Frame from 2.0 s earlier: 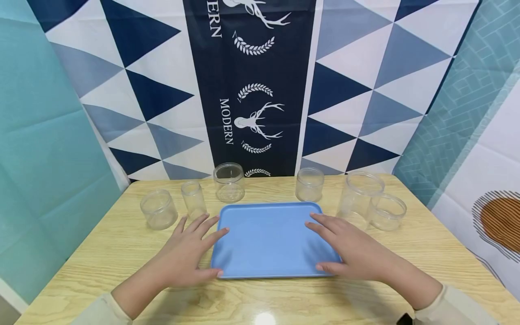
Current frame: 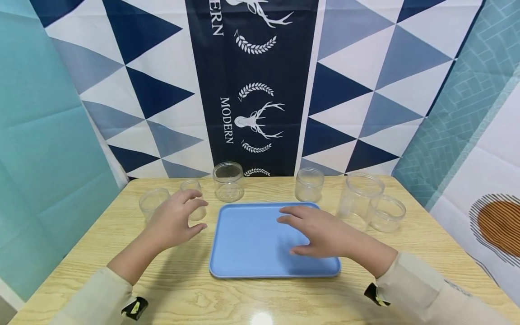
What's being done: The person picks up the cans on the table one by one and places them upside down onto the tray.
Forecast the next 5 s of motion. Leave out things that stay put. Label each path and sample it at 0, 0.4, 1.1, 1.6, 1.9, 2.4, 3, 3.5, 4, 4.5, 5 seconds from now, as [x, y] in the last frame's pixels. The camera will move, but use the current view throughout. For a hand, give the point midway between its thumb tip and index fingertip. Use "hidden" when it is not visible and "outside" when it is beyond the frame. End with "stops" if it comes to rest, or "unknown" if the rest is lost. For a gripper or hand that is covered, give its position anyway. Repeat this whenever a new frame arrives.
narrow clear plastic can: [193, 200] [193, 200] [193, 200] [193, 200] [193, 200] [193, 200] [192, 201] [195, 202] [204, 200] [215, 202] [225, 205]
left hand: [213, 216] [211, 209] [205, 198] [206, 194] [205, 192] [206, 189] [206, 191] [208, 192] [216, 194] [225, 198] [232, 203]
right hand: [293, 237] [287, 234] [276, 233] [270, 234] [266, 234] [261, 232] [261, 231] [261, 229] [262, 222] [263, 218] [271, 212]

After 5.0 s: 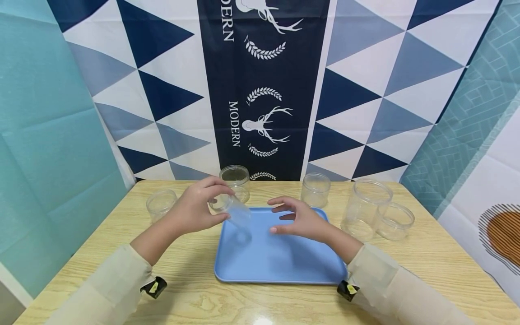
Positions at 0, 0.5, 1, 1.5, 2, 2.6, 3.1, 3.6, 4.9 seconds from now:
narrow clear plastic can: [233, 209] [245, 208] [261, 211] [271, 215] [276, 214] [296, 209] [305, 207] [310, 207] [318, 208]
left hand: [240, 206] [250, 208] [264, 213] [274, 216] [270, 213] [261, 211] [251, 217] [240, 228] [230, 242]
right hand: [277, 216] [284, 211] [290, 206] [292, 210] [296, 212] [316, 206] [327, 205] [335, 207] [341, 203]

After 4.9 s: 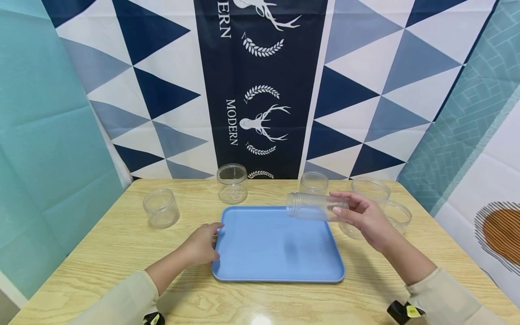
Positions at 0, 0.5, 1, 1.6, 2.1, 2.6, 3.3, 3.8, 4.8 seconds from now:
right hand: [339, 202] [340, 197] [335, 195] [328, 197] [322, 194] [319, 195] [316, 195] [316, 193] [302, 197]

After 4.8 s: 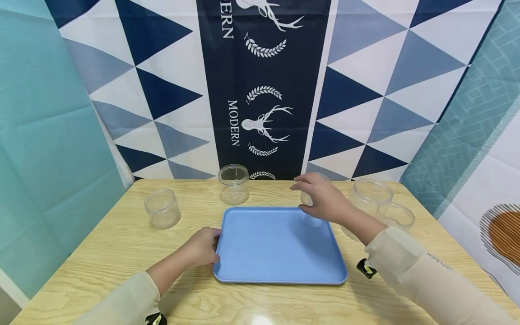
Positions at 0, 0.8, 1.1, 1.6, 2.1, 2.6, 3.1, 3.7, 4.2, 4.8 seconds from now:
left hand: [228, 246] [228, 244] [223, 239] [216, 228] [204, 220] [194, 214] [184, 210] [177, 204] [180, 200] [183, 200]
right hand: [304, 199] [288, 221] [283, 228] [275, 230] [265, 228] [255, 233] [250, 236] [239, 234] [231, 237] [222, 236]

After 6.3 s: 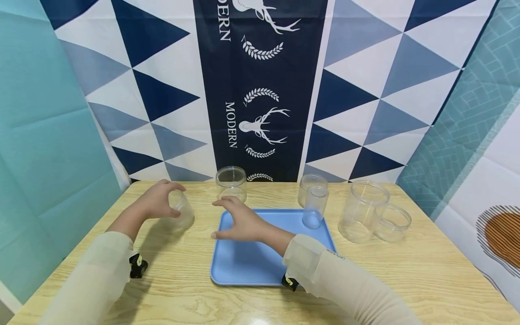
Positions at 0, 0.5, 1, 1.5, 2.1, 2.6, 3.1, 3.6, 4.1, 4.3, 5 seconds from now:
wide clear plastic can: [177, 209] [185, 211] [190, 209] [197, 209] [207, 211] [222, 215] [235, 221] [244, 226] [247, 225] [249, 224] [262, 223]
left hand: [191, 202] [197, 203] [202, 205] [208, 206] [216, 208] [232, 217] [245, 225] [251, 231] stops
right hand: [221, 218] [227, 216] [234, 213] [244, 211] [257, 207] [262, 208] [268, 208] [270, 209] [270, 211] [272, 211] [284, 210]

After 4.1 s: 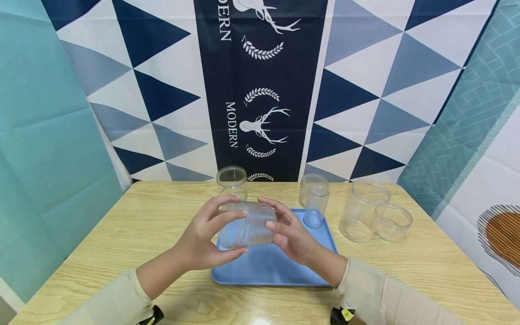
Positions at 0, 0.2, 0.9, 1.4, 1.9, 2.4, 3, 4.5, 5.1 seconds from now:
wide clear plastic can: [248, 225] [249, 224] [263, 222] [273, 221] [284, 221] [291, 223] [300, 221] [289, 207] [283, 206]
left hand: [256, 232] [257, 232] [256, 231] [251, 231] [246, 233] [239, 234] [232, 239] [226, 250] [227, 249]
right hand: [270, 210] [272, 210] [285, 210] [295, 208] [306, 208] [312, 209] [323, 206] [304, 194] [292, 195]

